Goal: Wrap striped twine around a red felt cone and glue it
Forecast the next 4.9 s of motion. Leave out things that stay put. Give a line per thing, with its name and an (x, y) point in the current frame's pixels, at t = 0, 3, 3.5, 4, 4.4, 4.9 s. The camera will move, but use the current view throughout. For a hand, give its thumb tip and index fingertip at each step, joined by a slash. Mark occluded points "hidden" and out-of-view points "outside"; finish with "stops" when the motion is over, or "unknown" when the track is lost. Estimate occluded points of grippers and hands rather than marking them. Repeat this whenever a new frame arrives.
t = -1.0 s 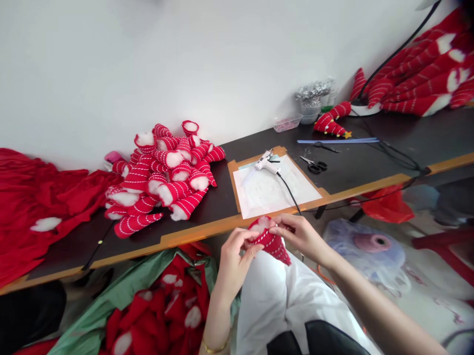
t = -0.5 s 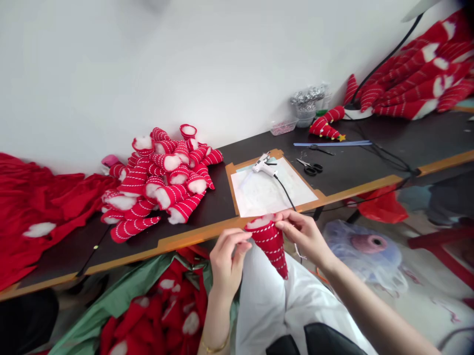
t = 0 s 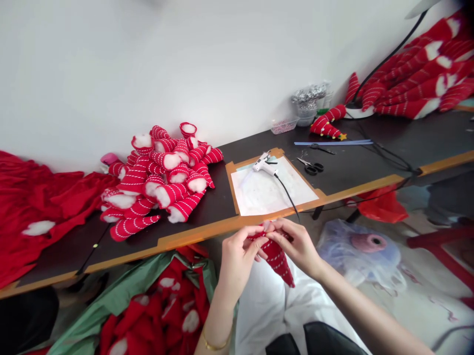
red felt cone with striped twine: (274, 253) (137, 283) (184, 253) (197, 243) (198, 246) (200, 248)
black-handled scissors: (311, 166) (311, 166) (289, 205) (231, 281) (225, 273) (223, 269)
red and white striped twine: hidden (204, 306) (222, 270) (237, 259) (237, 256) (238, 255)
left hand: (264, 235)/(265, 229) (113, 288)/(118, 291) (173, 255)/(175, 259) (192, 244)/(193, 248) (193, 247)/(193, 251) (195, 249)/(196, 253)

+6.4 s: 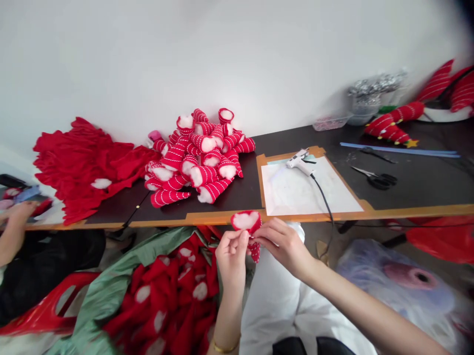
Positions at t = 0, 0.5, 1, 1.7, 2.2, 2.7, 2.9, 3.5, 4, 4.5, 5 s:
red felt cone with striped twine: (248, 230) (251, 224) (255, 225) (259, 238) (250, 234) (254, 231) (257, 228) (258, 229) (258, 229) (255, 225) (254, 225)
white hot glue gun: (301, 162) (301, 162) (301, 162) (301, 162) (301, 159) (322, 238) (313, 249) (308, 248) (308, 248) (315, 255) (307, 254)
left hand: (246, 231)/(245, 235) (253, 236)/(254, 238) (259, 236)/(255, 236) (252, 237)/(248, 240) (235, 241)/(233, 239) (236, 232)/(234, 232) (239, 231)/(237, 231) (242, 233)/(239, 231) (241, 233)/(239, 231) (246, 232)/(241, 232) (247, 233)/(242, 233)
right hand: (256, 239)/(254, 238) (259, 234)/(257, 236) (258, 233)/(260, 237) (276, 203)/(277, 205) (288, 154)/(290, 156) (315, 249)/(305, 273) (302, 263)/(302, 291) (295, 260)/(302, 295) (296, 260)/(309, 300) (297, 267)/(298, 283) (290, 269)/(293, 280)

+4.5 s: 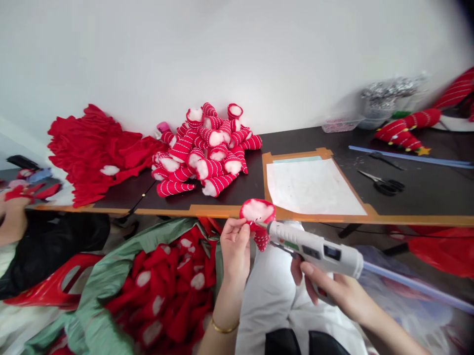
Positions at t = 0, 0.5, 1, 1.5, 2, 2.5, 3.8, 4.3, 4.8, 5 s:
red felt cone with striped twine: (258, 219) (257, 218) (259, 223) (271, 230) (282, 248) (277, 245) (275, 235) (274, 222) (278, 238) (278, 238)
white hot glue gun: (315, 251) (308, 251) (333, 228) (309, 224) (346, 225) (324, 256) (328, 256) (318, 212) (320, 243) (321, 236)
left hand: (249, 224)/(244, 225) (250, 225)/(244, 226) (252, 225)/(247, 226) (263, 227)/(261, 224) (267, 217)/(262, 227) (264, 212)/(256, 224) (263, 212)/(253, 221) (278, 224)/(266, 227) (272, 219)/(262, 225) (276, 223)/(265, 228)
right hand: (298, 261)/(296, 277) (290, 262)/(292, 274) (311, 244)/(311, 254) (280, 229)/(288, 229) (301, 228)/(298, 232) (291, 255)/(307, 274) (294, 256)/(306, 274) (285, 219)/(289, 223) (288, 244)/(295, 258) (288, 239)/(294, 256)

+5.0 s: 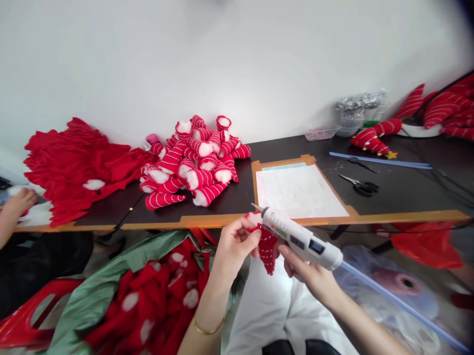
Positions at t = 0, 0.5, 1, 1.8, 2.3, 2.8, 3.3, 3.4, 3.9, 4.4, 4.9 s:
red felt cone with striped twine: (266, 246) (261, 242) (253, 237) (256, 231) (251, 220) (248, 229) (240, 237) (241, 237) (237, 234) (242, 224) (246, 242)
white hot glue gun: (301, 241) (297, 241) (338, 189) (332, 168) stops
left hand: (264, 230)/(254, 236) (262, 231)/(255, 236) (245, 230)/(239, 238) (254, 256)/(260, 256) (240, 239)/(229, 213) (251, 234)/(250, 206) (232, 220)/(244, 217) (234, 219)/(245, 218) (239, 212)/(243, 215) (232, 206)/(240, 205) (229, 209)/(238, 202)
right hand: (275, 245)/(282, 262) (274, 245)/(278, 260) (315, 190)/(311, 193) (268, 204)/(251, 230) (257, 236)/(253, 198) (251, 254)/(247, 206) (256, 235)/(242, 229) (254, 238)/(240, 231) (250, 245)/(251, 246) (246, 233)/(243, 208) (253, 246)/(239, 229)

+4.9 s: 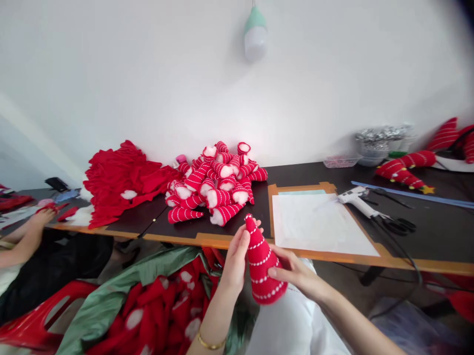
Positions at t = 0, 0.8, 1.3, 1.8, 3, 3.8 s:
red felt cone with striped twine: (263, 266) (276, 287) (271, 274) hidden (273, 268) (271, 272)
white hot glue gun: (356, 199) (356, 199) (356, 196) (361, 218) (340, 279) (352, 286)
left hand: (249, 229)/(257, 223) (259, 235)/(265, 240) (255, 229)/(267, 232) unknown
right hand: (270, 272)/(257, 252) (300, 246)/(285, 244) (358, 205)/(362, 200) (344, 230)/(334, 229) (315, 292)/(313, 296) (320, 293)/(313, 294)

